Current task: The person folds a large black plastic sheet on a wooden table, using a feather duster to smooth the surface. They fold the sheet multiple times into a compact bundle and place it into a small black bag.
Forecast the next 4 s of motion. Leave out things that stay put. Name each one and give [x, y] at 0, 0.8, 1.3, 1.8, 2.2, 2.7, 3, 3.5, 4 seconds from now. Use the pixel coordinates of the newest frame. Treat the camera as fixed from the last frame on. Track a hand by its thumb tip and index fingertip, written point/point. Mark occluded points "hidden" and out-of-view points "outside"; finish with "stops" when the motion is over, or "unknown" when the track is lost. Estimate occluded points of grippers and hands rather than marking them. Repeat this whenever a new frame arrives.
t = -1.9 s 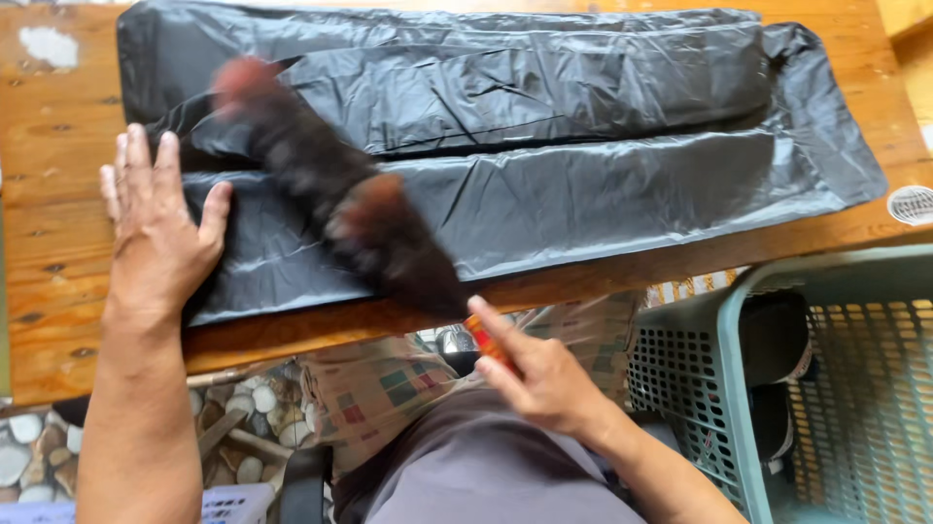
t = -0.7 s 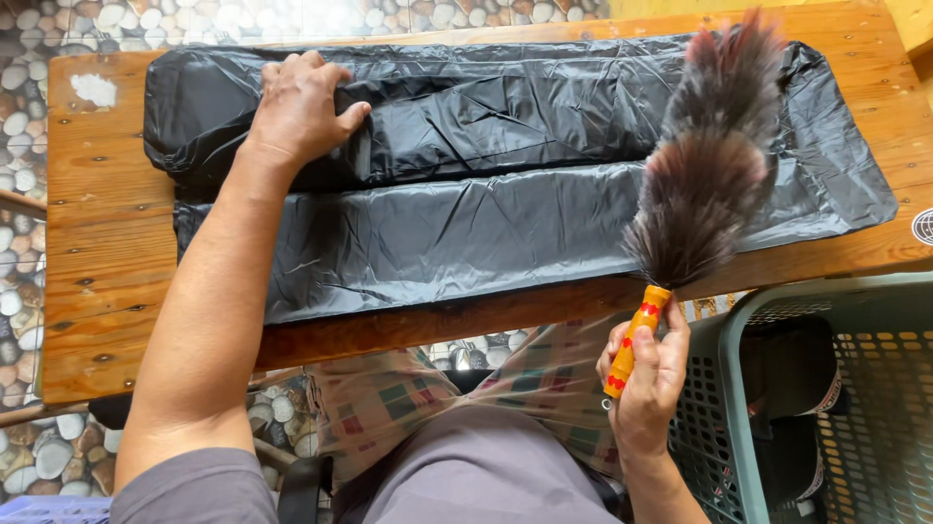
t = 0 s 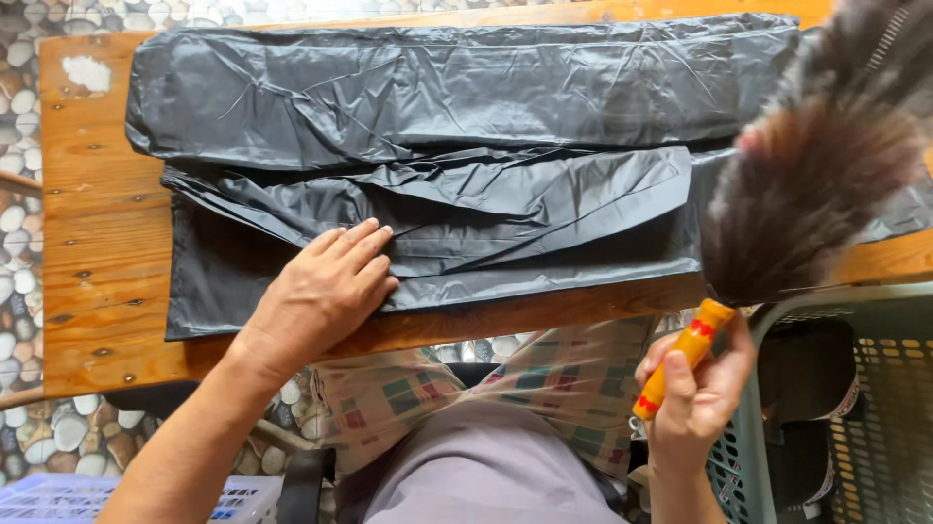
black plastic sheet: [496, 167] [487, 168] [497, 168] [499, 172] [507, 175] [506, 170] [509, 169] [496, 178] [488, 185]
feather duster with orange handle: [795, 204] [547, 196] [541, 202] [428, 254] [766, 201] [755, 192] [754, 193] [932, 263] [744, 231]
left hand: [393, 276]/[384, 263] [341, 306]/[297, 257] [339, 307]/[302, 259] [334, 129]/[318, 115] [423, 76]/[416, 39] [477, 74]/[473, 46] [482, 49]/[471, 38] [486, 202]/[498, 201] [473, 271]/[455, 220]
right hand: [678, 351]/[725, 303] [512, 358]/[547, 301] [597, 322]/[601, 281] [522, 375]/[512, 331] [677, 300]/[680, 286] [668, 299]/[668, 280] [667, 299]/[671, 278] [766, 378]/[788, 351] [722, 337]/[712, 319]

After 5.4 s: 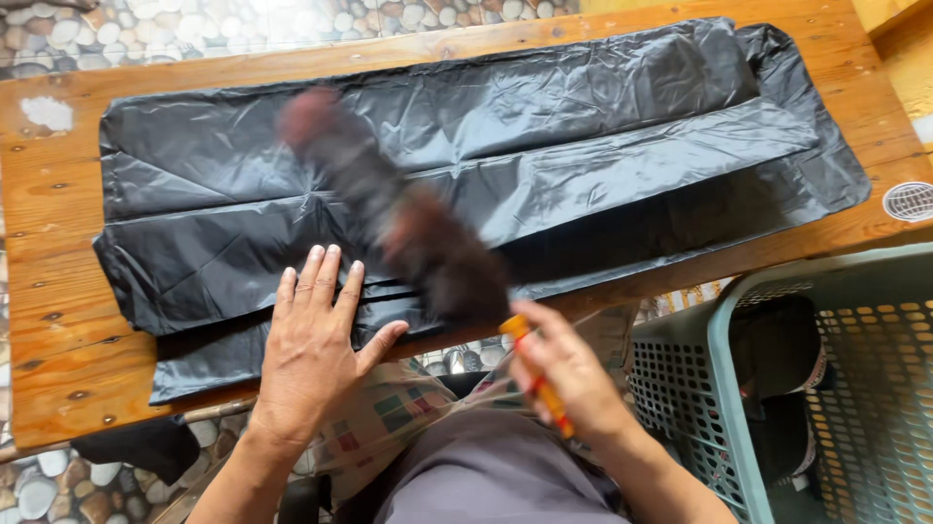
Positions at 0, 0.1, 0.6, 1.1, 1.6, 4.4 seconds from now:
black plastic sheet: [466, 196] [465, 197] [480, 192] [503, 193] [522, 179] [486, 175]
feather duster with orange handle: [430, 247] [579, 195] [538, 199] [549, 194] [827, 188] [570, 228]
left hand: [403, 326]/[356, 266] [395, 322]/[357, 267] [371, 298]/[354, 262] [409, 279]/[395, 235] [369, 98]/[396, 62] [420, 67]/[405, 76]
right hand: [529, 342]/[513, 305] [596, 299]/[594, 270] [591, 300]/[582, 265] [587, 332]/[577, 287] [772, 313]/[764, 269] [623, 332]/[607, 305]

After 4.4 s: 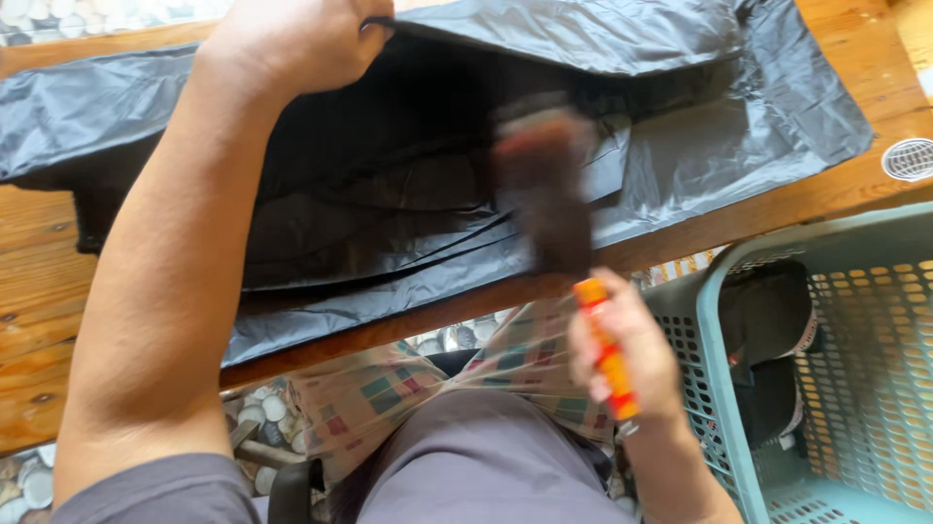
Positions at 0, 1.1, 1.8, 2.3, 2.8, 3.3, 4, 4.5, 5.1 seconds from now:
black plastic sheet: [445, 153] [374, 184] [374, 184] [374, 184] [374, 184] [374, 184] [411, 157] [430, 90] [410, 101]
feather duster with orange handle: [547, 204] [430, 170] [707, 108] [820, 116] [288, 266] [564, 158] [896, 111] [833, 78] [648, 106]
left hand: [377, 32]/[363, 43] [167, 206]/[122, 161] [185, 211]/[131, 163] [167, 212]/[113, 164] [89, 201]/[75, 168] [281, 316]/[218, 246] [287, 254]/[284, 273] [217, 57]/[184, 26] [256, 112]/[220, 65]
right hand: [603, 311]/[588, 283] [434, 310]/[437, 245] [737, 219]/[739, 182] [776, 219]/[810, 187] [425, 364]/[410, 297] [616, 260]/[614, 249] [819, 187]/[840, 190] [730, 219]/[744, 207] [675, 223]/[689, 182]

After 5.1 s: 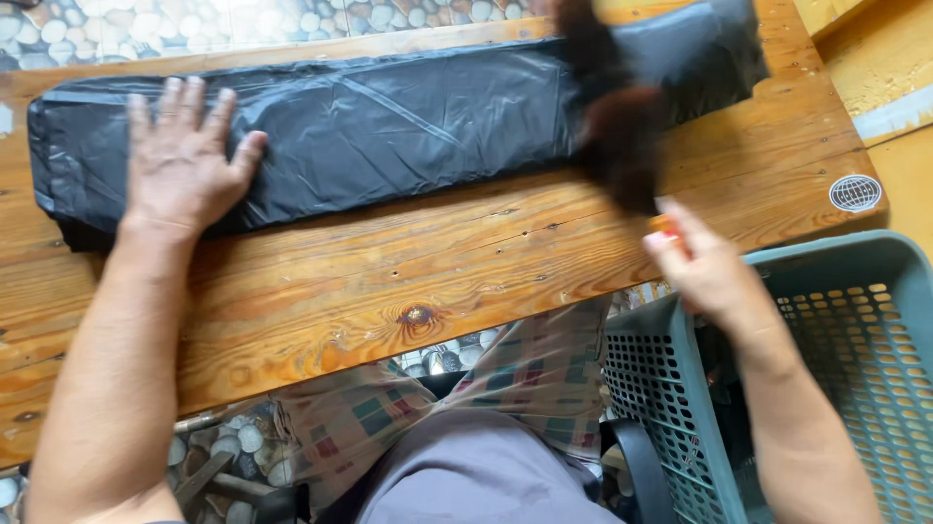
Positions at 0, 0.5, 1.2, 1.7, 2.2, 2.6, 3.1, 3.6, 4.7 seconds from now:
black plastic sheet: [408, 128] [407, 124] [407, 124] [406, 127] [407, 145] [409, 169] [407, 161] [409, 158] [419, 159]
feather duster with orange handle: [624, 138] [378, 242] [621, 95] [779, 90] [784, 93] [784, 93] [784, 93] [784, 93] [789, 118]
left hand: [261, 134]/[227, 90] [90, 108]/[75, 88] [104, 133]/[76, 103] [103, 136]/[76, 108] [103, 150]/[68, 174] [299, 141]/[261, 98] [292, 165]/[252, 116] [225, 162]/[184, 119] outside/[41, 93]
right hand: [651, 244]/[661, 207] [469, 336]/[455, 280] [650, 200]/[662, 169] [788, 153]/[818, 125] [689, 101]/[710, 109] [517, 162]/[522, 106] [606, 114]/[625, 73] [653, 106]/[669, 74] [797, 142]/[795, 173]

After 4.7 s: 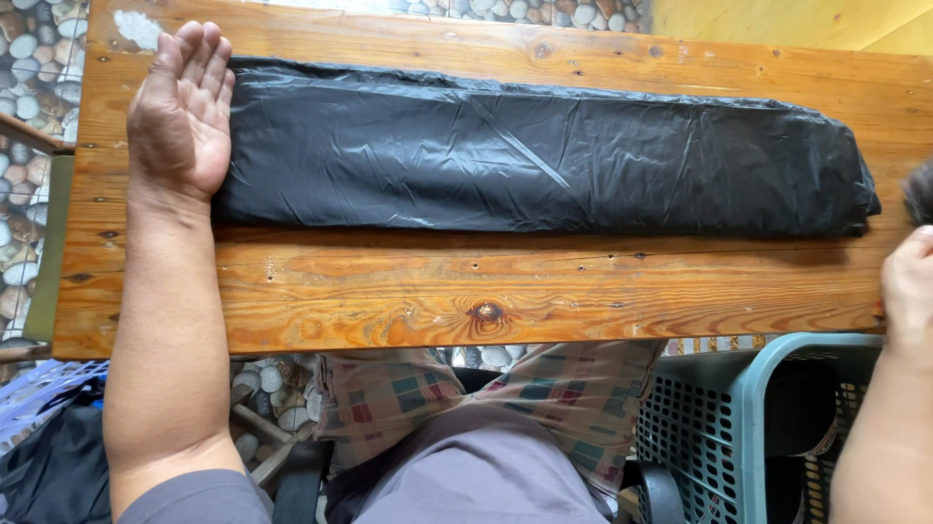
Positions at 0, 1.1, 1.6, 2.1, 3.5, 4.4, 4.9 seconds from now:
black plastic sheet: [532, 157] [532, 157] [532, 157] [540, 163] [537, 160] [530, 167] [510, 193]
feather duster with orange handle: [920, 201] [752, 175] [681, 176] [927, 166] outside stops
left hand: [161, 41]/[200, 22] [171, 40]/[214, 30] [205, 49]/[230, 34] [288, 84]/[275, 62] [355, 130]/[326, 71] [295, 101]/[268, 48] [283, 130]/[257, 114]
right hand: [918, 227]/[904, 259] [754, 260]/[766, 227] [698, 275]/[707, 228] [919, 228]/outside [788, 144]/[791, 129] [791, 139]/[790, 98] [779, 165]/[790, 140]

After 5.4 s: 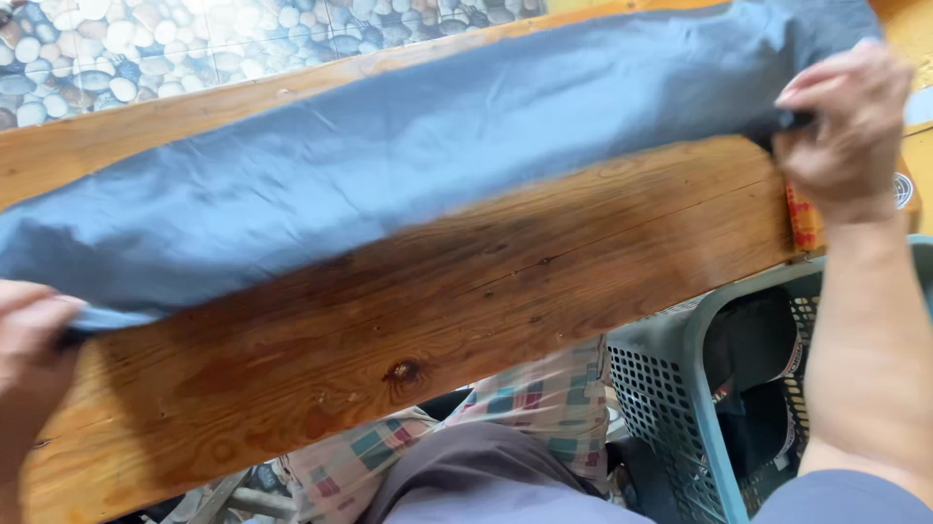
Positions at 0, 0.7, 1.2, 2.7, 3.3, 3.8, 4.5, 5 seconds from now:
black plastic sheet: [423, 146] [426, 210] [417, 219] [417, 219] [414, 223] [406, 218] [405, 236] [402, 208]
feather duster with orange handle: [800, 211] [837, 124] [419, 258] [814, 99] [802, 71] stops
left hand: [86, 322]/[85, 308] [178, 328]/[112, 269] [143, 326]/[82, 267] [182, 334]/[125, 273] [121, 247]/[74, 249] [87, 234]/[46, 227] [101, 249]/[91, 224] [46, 219]/[4, 201]
right hand: [801, 112]/[785, 106] [829, 170]/[835, 166] [464, 371]/[460, 306] [806, 179]/[813, 145] [727, 114]/[763, 37] [656, 117]/[635, 66] [682, 108]/[678, 84] [706, 104]/[718, 76]

